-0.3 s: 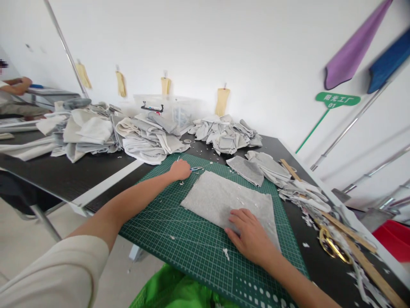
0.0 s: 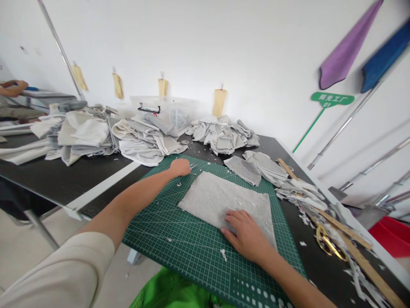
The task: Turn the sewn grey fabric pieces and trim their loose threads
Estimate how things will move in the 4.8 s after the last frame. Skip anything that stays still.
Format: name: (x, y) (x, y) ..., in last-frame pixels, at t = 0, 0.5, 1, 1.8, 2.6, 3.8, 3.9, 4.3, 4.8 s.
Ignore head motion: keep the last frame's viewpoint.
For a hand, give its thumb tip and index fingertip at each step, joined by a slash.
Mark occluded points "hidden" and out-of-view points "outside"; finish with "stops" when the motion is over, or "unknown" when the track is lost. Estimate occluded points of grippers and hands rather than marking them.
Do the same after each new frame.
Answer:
blue-handled thread snips: (192, 167) (236, 195) (238, 204) (240, 204) (239, 203) (243, 204) (232, 186) (244, 212) (242, 187)
left hand: (190, 169)/(186, 169) (221, 191)/(223, 190) (230, 205)/(227, 200) (233, 205)/(227, 199) (232, 202)/(226, 199) (232, 199)/(226, 195) (226, 186)/(220, 184) (234, 209)/(229, 204) (234, 187)/(228, 185)

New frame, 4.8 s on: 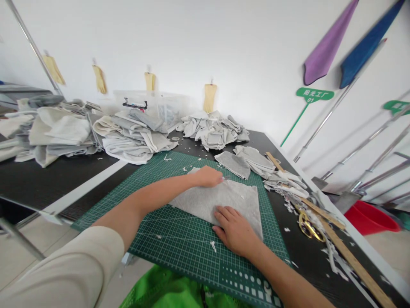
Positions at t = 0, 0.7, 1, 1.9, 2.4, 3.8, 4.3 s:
blue-handled thread snips: (224, 179) (231, 187) (244, 213) (255, 223) (242, 189) (235, 185) hidden
left hand: (222, 181)/(217, 179) (227, 190)/(223, 186) (239, 214)/(233, 210) (253, 224)/(241, 216) (245, 192)/(234, 187) (236, 188)/(227, 186) (230, 180)/(222, 179)
right hand: (215, 228)/(213, 216) (216, 231)/(214, 219) (216, 236)/(215, 225) (219, 241)/(216, 226) (220, 240)/(218, 227) (235, 230)/(242, 213) (235, 231)/(241, 213)

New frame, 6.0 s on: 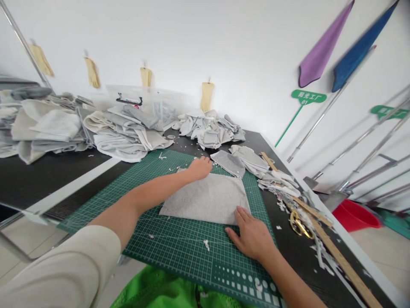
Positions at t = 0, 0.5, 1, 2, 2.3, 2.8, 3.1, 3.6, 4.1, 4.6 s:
blue-handled thread snips: hidden (201, 165) (201, 165) hidden hidden (215, 168) (216, 169) (217, 168) stops
left hand: (212, 168)/(210, 166) (221, 178)/(221, 171) (224, 181)/(225, 173) (201, 165)/(199, 165) (208, 164)/(207, 163) (218, 170)/(213, 173) (219, 173)/(213, 172) (221, 172)/(215, 170) (222, 174)/(216, 172) (222, 176)/(217, 174)
right hand: (229, 228)/(234, 211) (230, 228)/(235, 212) (230, 229)/(235, 212) (230, 227)/(235, 211) (230, 228)/(235, 211) (231, 228)/(234, 212) (231, 228)/(235, 212) (230, 228)/(234, 211) (221, 199)/(224, 187) (220, 199)/(223, 187)

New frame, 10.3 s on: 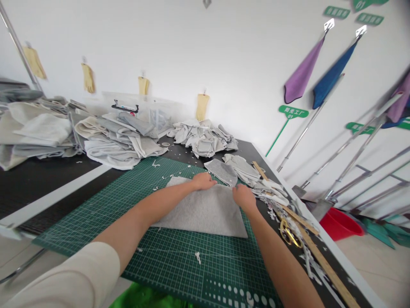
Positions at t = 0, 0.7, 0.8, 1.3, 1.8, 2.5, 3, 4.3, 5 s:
blue-handled thread snips: (213, 178) (213, 174) (214, 177) (217, 183) (217, 183) (217, 183) (216, 178) (221, 187) (216, 179)
left hand: (217, 182)/(210, 185) (217, 176)/(214, 178) (218, 179)/(216, 178) (220, 187)/(218, 182) (220, 187)/(218, 184) (220, 186)/(217, 185) (221, 182)/(215, 183) (224, 190)/(221, 188) (217, 182)/(216, 182)
right hand: (234, 188)/(236, 190) (231, 185)/(232, 188) (230, 185)/(232, 188) (229, 185)/(226, 185) (230, 186)/(226, 184) (228, 188)/(225, 185) (227, 188)/(224, 185) (226, 189)/(222, 189) (226, 189)/(223, 190)

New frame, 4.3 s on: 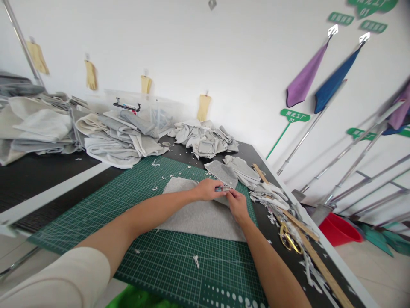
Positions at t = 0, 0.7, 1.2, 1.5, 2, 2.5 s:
blue-handled thread snips: (222, 189) (217, 180) (216, 180) (217, 188) (214, 180) (216, 184)
left hand: (225, 192)/(222, 190) (218, 184)/(216, 184) (216, 183)/(212, 184) (218, 192)/(215, 192) (215, 184)/(213, 187) (217, 188)/(213, 190)

